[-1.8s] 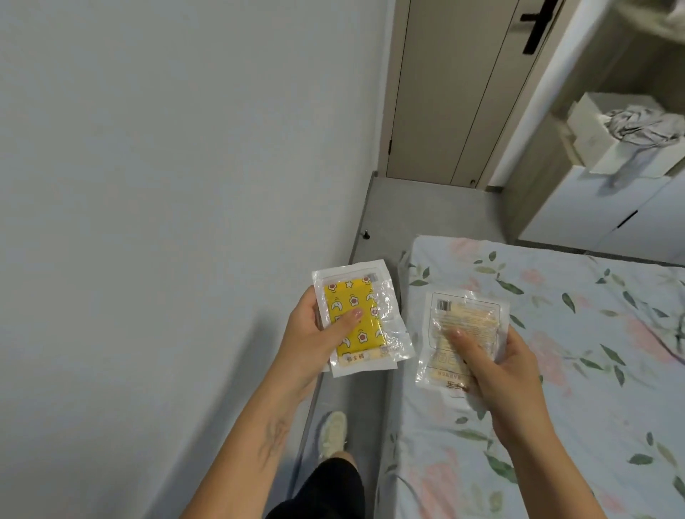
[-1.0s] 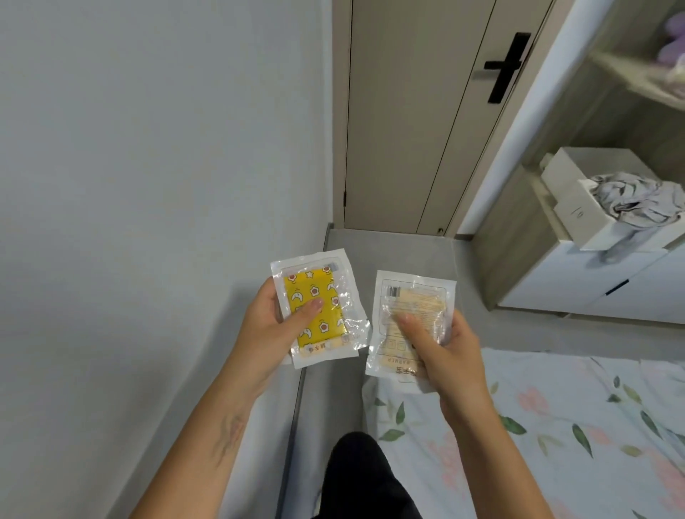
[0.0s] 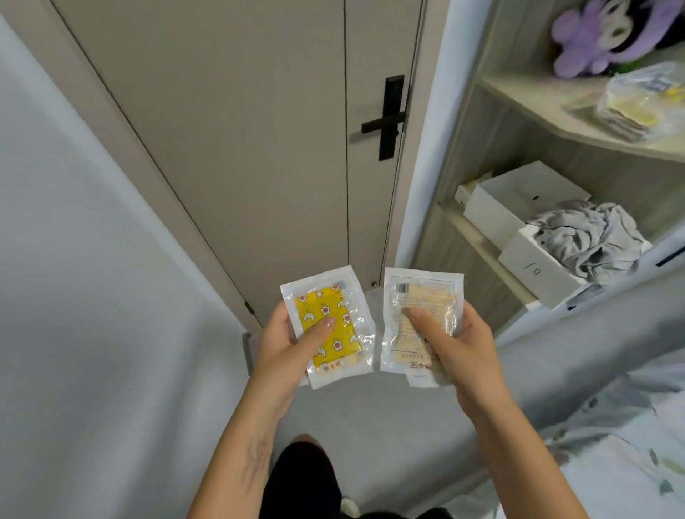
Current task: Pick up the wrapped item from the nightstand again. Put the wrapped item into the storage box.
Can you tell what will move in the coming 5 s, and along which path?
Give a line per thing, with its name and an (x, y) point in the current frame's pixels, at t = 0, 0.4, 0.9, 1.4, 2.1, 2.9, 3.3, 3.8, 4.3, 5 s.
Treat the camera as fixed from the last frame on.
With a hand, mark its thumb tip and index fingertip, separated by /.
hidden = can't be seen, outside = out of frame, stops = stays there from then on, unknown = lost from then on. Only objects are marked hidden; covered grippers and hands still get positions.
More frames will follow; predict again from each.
yellow patterned snack packets: (329, 326) (411, 206) (536, 142) (683, 29) hidden hidden hidden hidden hidden hidden
beige snack packets with barcode: (422, 324) (488, 208) (597, 139) outside (674, 61) (662, 101) (658, 96) (658, 102) (684, 87) hidden
left hand: (330, 319)/(318, 298) (416, 198)/(411, 187) (544, 139)/(544, 123) outside (670, 67)/(666, 61) (650, 75)/(636, 83) (647, 80)/(635, 96) (660, 69)/(647, 96) outside/(676, 83) outside
right hand: (411, 312)/(416, 299) (484, 199)/(490, 195) (597, 130)/(603, 131) outside (642, 84)/(660, 66) (657, 111)/(652, 115) (639, 93)/(647, 104) (643, 94)/(648, 100) outside outside

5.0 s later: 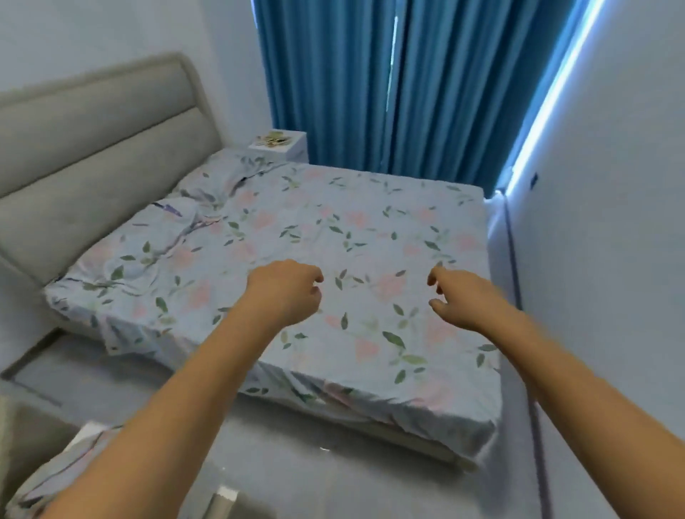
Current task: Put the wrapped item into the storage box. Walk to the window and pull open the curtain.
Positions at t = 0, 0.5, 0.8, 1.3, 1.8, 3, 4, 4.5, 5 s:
left hand: (313, 277)/(318, 270) (570, 277)/(552, 267) (609, 262)/(589, 255) (586, 202)/(575, 200) (547, 151)/(539, 152) (519, 100)/(515, 103) (445, 76)/(441, 80) (398, 77)/(394, 83) (349, 77)/(345, 81)
right hand: (425, 296)/(426, 279) outside outside (660, 224)/(652, 215) (600, 152)/(592, 150) (546, 104)/(543, 104) (459, 71)/(453, 71) (404, 75)/(396, 74) (355, 73)/(347, 72)

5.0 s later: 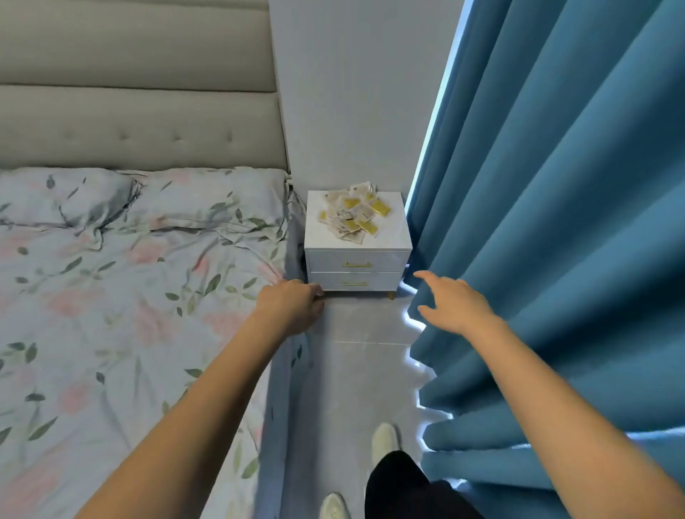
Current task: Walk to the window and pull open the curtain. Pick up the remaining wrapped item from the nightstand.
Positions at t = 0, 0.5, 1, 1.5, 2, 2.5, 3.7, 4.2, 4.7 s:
beige snack packets with barcode: hidden hidden (348, 228) (348, 228) (348, 228) (337, 227) (347, 210) (337, 210) (338, 214)
left hand: (323, 296)/(321, 289) (326, 206)/(324, 204) (323, 188)/(322, 189) (325, 211)/(328, 214) (344, 216)/(345, 218) (340, 205)/(339, 207) (341, 185)/(343, 189) (341, 190)/(343, 191) (342, 193)/(343, 193)
right hand: (422, 301)/(416, 268) (387, 201)/(384, 189) (368, 193)/(370, 190) (367, 221)/(374, 217) (365, 230)/(370, 226) (353, 204)/(355, 213) (350, 188)/(348, 187) (374, 206)/(383, 198) (367, 204)/(371, 202)

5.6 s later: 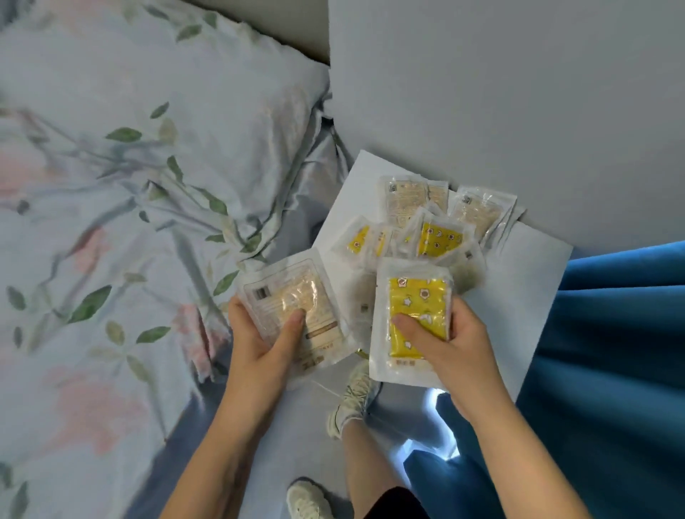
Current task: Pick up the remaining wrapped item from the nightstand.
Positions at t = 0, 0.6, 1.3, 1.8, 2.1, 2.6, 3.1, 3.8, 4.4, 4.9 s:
beige snack packets with barcode: (299, 314) outside hidden hidden hidden hidden hidden hidden hidden hidden

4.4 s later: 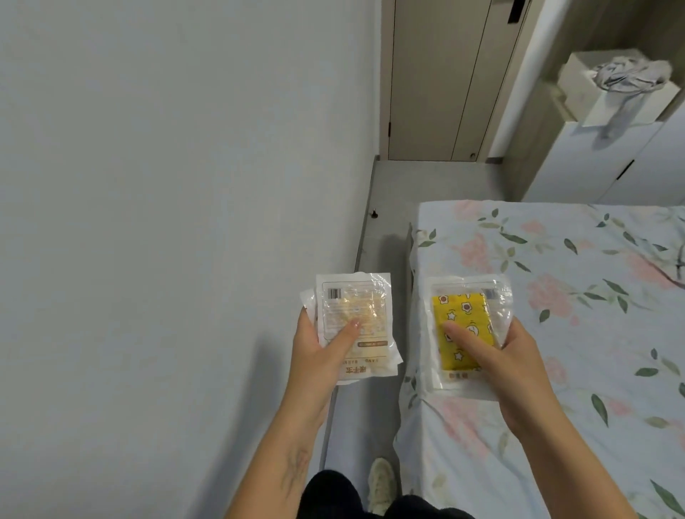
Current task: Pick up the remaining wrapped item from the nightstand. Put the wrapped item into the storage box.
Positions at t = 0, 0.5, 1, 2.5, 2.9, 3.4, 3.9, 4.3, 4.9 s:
beige snack packets with barcode: (355, 326) (378, 199) (382, 89) outside outside outside hidden hidden hidden
yellow patterned snack packets: (466, 333) (466, 196) (440, 91) outside outside outside outside outside outside
left hand: (359, 325)/(344, 303) (381, 195)/(370, 186) (383, 87)/(378, 81) outside outside outside outside outside outside
right hand: (444, 326)/(454, 308) (452, 194)/(460, 187) (430, 91)/(436, 88) outside outside outside outside outside outside

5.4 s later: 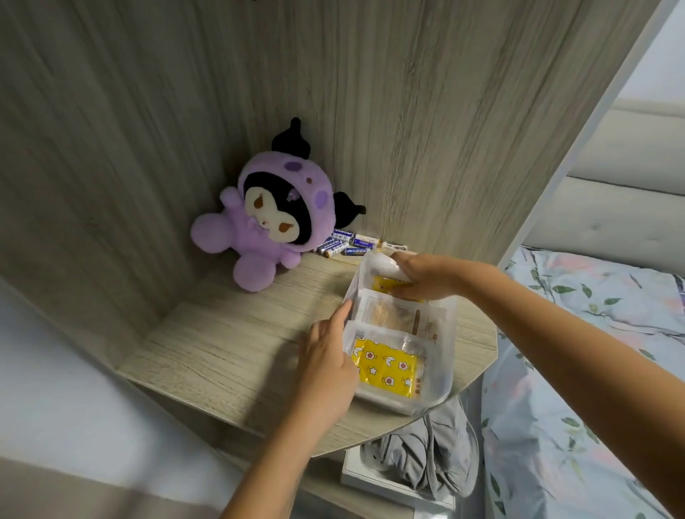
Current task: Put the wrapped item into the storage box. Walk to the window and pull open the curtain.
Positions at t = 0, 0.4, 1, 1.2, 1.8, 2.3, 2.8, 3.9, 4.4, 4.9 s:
left hand: (341, 346)/(351, 290) (341, 347)/(351, 290) (344, 340)/(353, 288) (343, 339)/(351, 290) (372, 306)/(378, 285) outside unknown
right hand: (388, 290)/(389, 260) (398, 269)/(402, 264) (400, 264)/(399, 245) (401, 261)/(399, 244) (488, 276)/(486, 270) outside unknown

